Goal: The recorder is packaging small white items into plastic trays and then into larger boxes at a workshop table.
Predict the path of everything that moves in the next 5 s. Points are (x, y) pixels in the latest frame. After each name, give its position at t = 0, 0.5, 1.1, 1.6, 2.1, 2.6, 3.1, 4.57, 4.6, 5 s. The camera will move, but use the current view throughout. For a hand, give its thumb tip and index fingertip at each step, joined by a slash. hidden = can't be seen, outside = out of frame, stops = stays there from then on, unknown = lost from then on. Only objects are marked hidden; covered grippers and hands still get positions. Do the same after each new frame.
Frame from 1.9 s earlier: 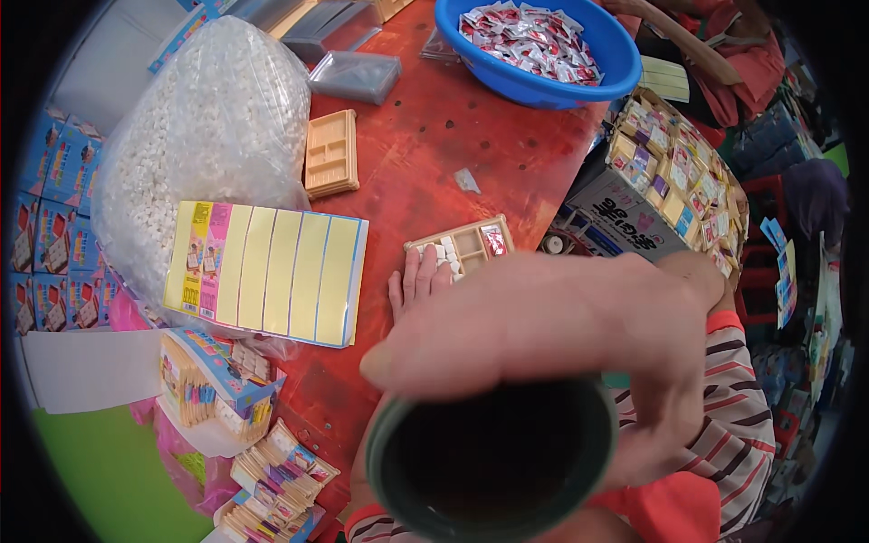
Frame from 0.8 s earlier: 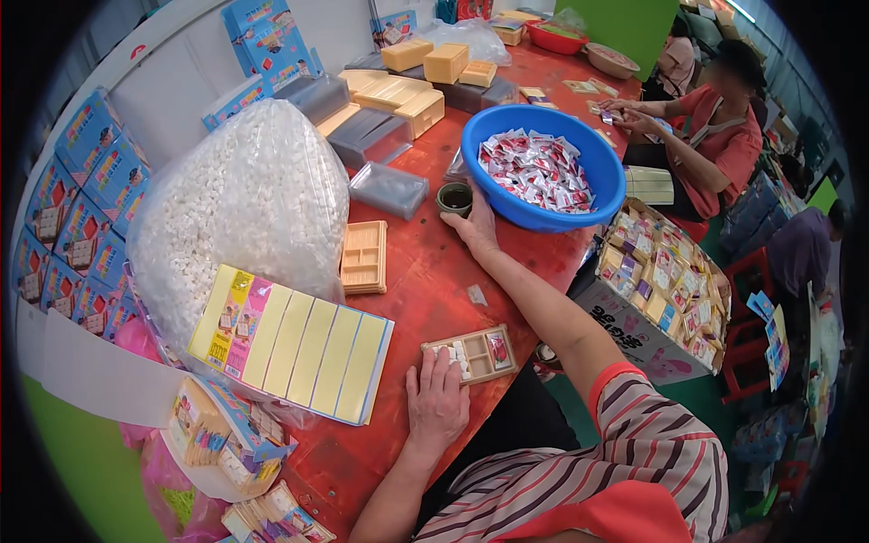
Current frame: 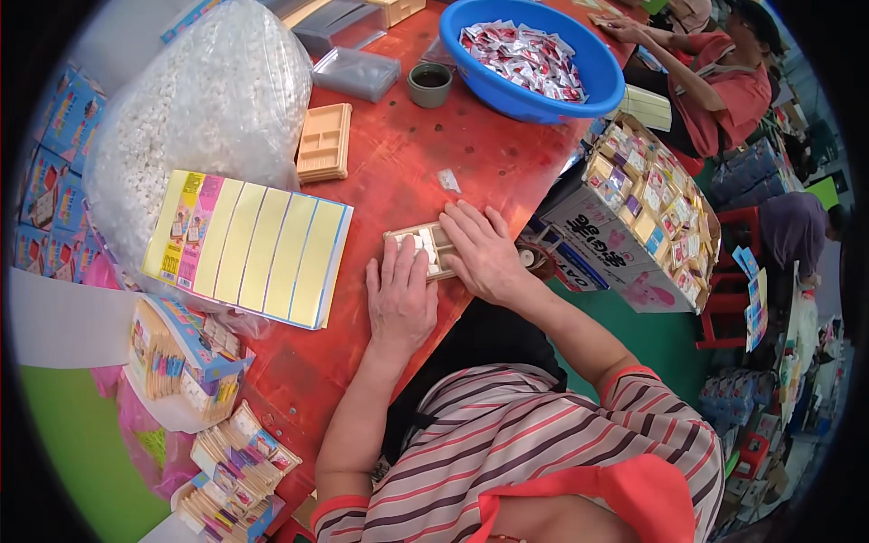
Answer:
yellow sticker sheet: (248, 248) (248, 248) (248, 248) (246, 249) (242, 227) (250, 237) (244, 245) (249, 249) (256, 248) (285, 267)
pink label: (198, 231) (198, 231) (198, 231) (198, 231) (198, 231) (198, 231) (203, 233) (314, 31) (337, 28) (542, 214)
left hand: (431, 285)/(421, 253) (384, 276)/(378, 247) (365, 331)/(352, 300) (272, 325)/(256, 310) (229, 286)/(236, 277) (207, 274)/(209, 263) (218, 279)/(224, 276) (218, 287)/(222, 289) (215, 290)/(219, 291) (286, 328)/(231, 317)
right hand: (451, 262)/(447, 217) (429, 276)/(426, 218) (483, 205)/(470, 171) (343, 277)/(322, 245) (325, 283)/(303, 262) (259, 275)/(240, 261) (225, 274)/(214, 263) (392, 3)/(368, 12) outside (583, 212)/(568, 210)

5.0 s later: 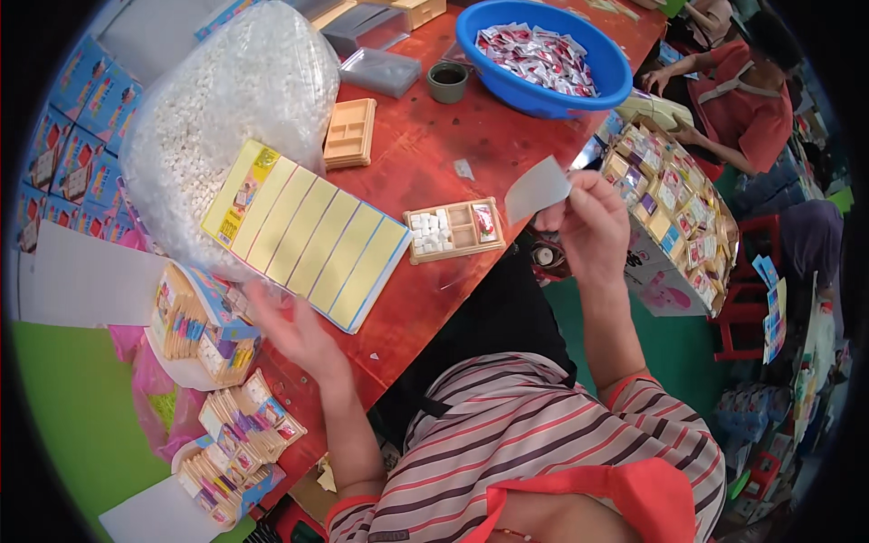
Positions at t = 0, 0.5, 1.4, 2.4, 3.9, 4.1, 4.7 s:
pink label: (536, 189) (460, 291) (359, 284) (364, 284) (473, 301) (487, 336) hidden
left hand: (301, 294)/(250, 282) (463, 310)/(461, 283) (335, 279)/(343, 258) (343, 282)/(352, 259) (461, 288)/(474, 272) (458, 297)/(469, 279) (495, 312)/(499, 313)
right hand: (578, 189)/(563, 186) (470, 327)/(463, 319) (438, 260)/(431, 207) (431, 267)/(426, 212) (471, 269)/(470, 251) (477, 285)/(482, 277) (524, 326)/(516, 302)

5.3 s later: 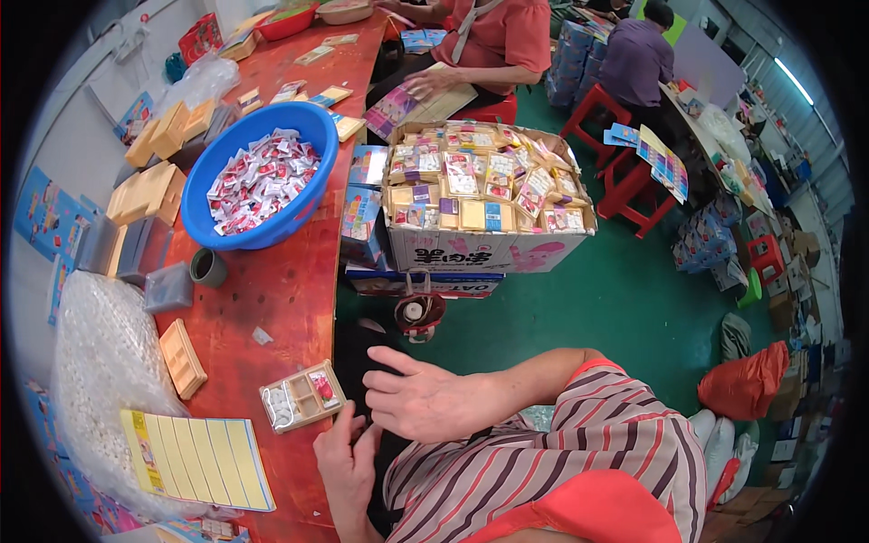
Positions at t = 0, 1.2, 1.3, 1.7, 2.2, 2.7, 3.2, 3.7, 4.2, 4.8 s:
pink label: hidden (379, 405) (383, 403) (375, 385) (298, 392) (293, 417) (301, 417) (302, 416) (306, 414) (317, 407)
left hand: (366, 432)/(361, 413) (319, 420)/(315, 395) (321, 418)/(310, 391) (352, 423)/(315, 402) (347, 422)/(324, 410) (349, 424)/(326, 411) (349, 426)/(326, 413) (348, 426)/(329, 411) (348, 429)/(331, 413) (353, 430)/(338, 413)
right hand: (404, 422)/(395, 414) (411, 384)/(414, 378) (411, 382)/(412, 376) (399, 373)/(402, 375) (314, 381)/(316, 383) (297, 403)/(304, 397) (304, 401)/(307, 395) (310, 403)/(308, 393) (322, 401)/(303, 394) (366, 405)/(362, 401)

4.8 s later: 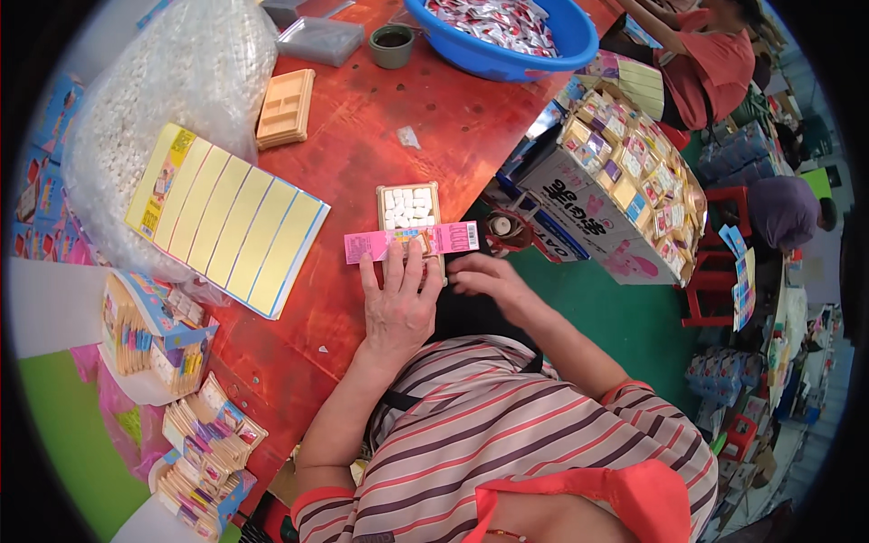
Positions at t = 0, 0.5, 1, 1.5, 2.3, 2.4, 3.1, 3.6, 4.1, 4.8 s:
beige tray of white candies: (411, 232) (427, 235) (448, 235) (448, 240) (413, 329) (416, 337) (416, 356) (423, 349) (382, 317) (315, 343)
pink label: (411, 242) (428, 245) (454, 246) (470, 253) (465, 326) (463, 331) (449, 352) (449, 350) (427, 323) (328, 356)
left hand: (430, 287)/(431, 261) (440, 290)/(440, 266) (444, 281)/(424, 241) (435, 265)/(419, 223) (391, 300)/(400, 311) (391, 310)/(405, 322) (414, 321)/(422, 332) (402, 320)/(414, 324) (374, 308)/(374, 300) (322, 368)/(323, 346)
right hand: (461, 273)/(450, 266) (444, 250)/(427, 245) (460, 253)/(450, 234) (462, 264)/(451, 242) (470, 311)/(476, 304) (459, 320)/(466, 311) (442, 340)/(452, 323) (433, 337)/(442, 321) (431, 332)/(423, 299) (351, 348)/(328, 325)

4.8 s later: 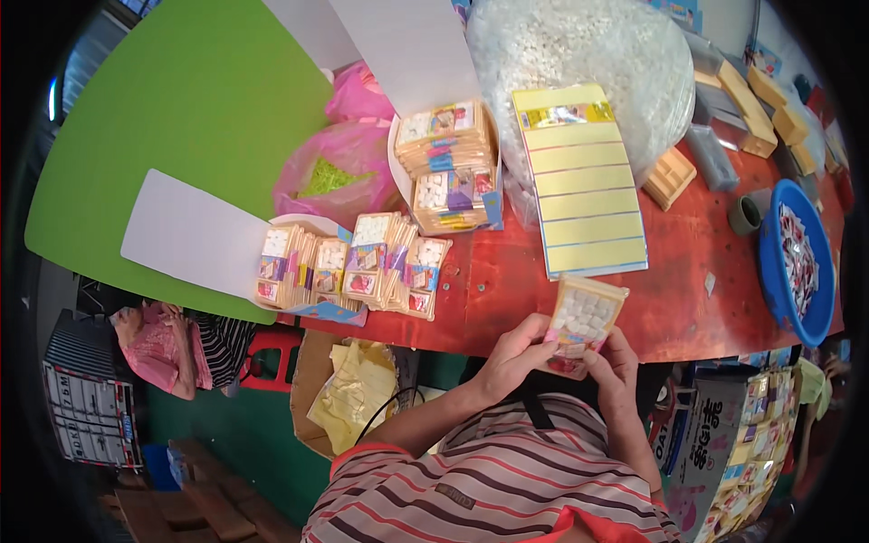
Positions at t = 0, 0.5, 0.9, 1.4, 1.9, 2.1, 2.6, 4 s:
beige tray of white candies: (580, 326) (517, 291) (488, 283) stops
pink label: (573, 341) (518, 301) (513, 298) (505, 293) stops
bunch of purple-labelled candy trays: (371, 255) (371, 255) (371, 255) (379, 251) (401, 272) (410, 277) (416, 271) (431, 341)
left hand: (553, 341)/(564, 331) (414, 308)/(391, 277) (394, 298)/(368, 265) (400, 297)/(385, 272) (402, 298)/(380, 271) (406, 301)/(383, 271) (381, 281)/(366, 256) (410, 332)/(393, 300)
right hand: (587, 354)/(585, 325) (530, 297)/(522, 270) (470, 288)/(474, 255) (398, 255)/(405, 253) (409, 256)/(404, 246) (415, 257)/(406, 243) (414, 241)/(412, 227) (452, 323)/(447, 302)

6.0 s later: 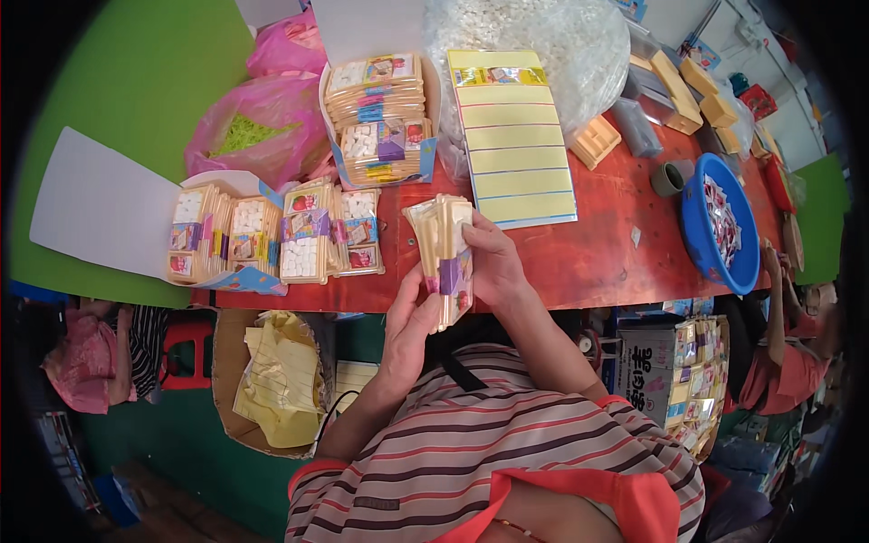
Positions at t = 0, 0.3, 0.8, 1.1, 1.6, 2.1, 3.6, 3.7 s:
beige tray of white candies: (417, 221) (417, 221) (442, 219) (431, 222) hidden hidden hidden hidden
bunch of purple-labelled candy trays: (448, 263) (424, 301) (416, 258) (405, 257) (383, 319) (318, 325) stops
left hand: (438, 300)/(435, 258) (421, 321)/(414, 285) (406, 272)/(403, 240) (398, 278)/(392, 243) (366, 347)/(367, 300) (309, 359)/(297, 313) (295, 359)/(301, 304) (296, 359)/(302, 305)
right hand: (469, 225)/(444, 200) (429, 283)/(424, 247) (454, 245)/(463, 227) (446, 251)/(444, 238) (378, 235)/(385, 233) (333, 215)/(341, 206) (316, 222)/(328, 213) (310, 218)/(321, 204)

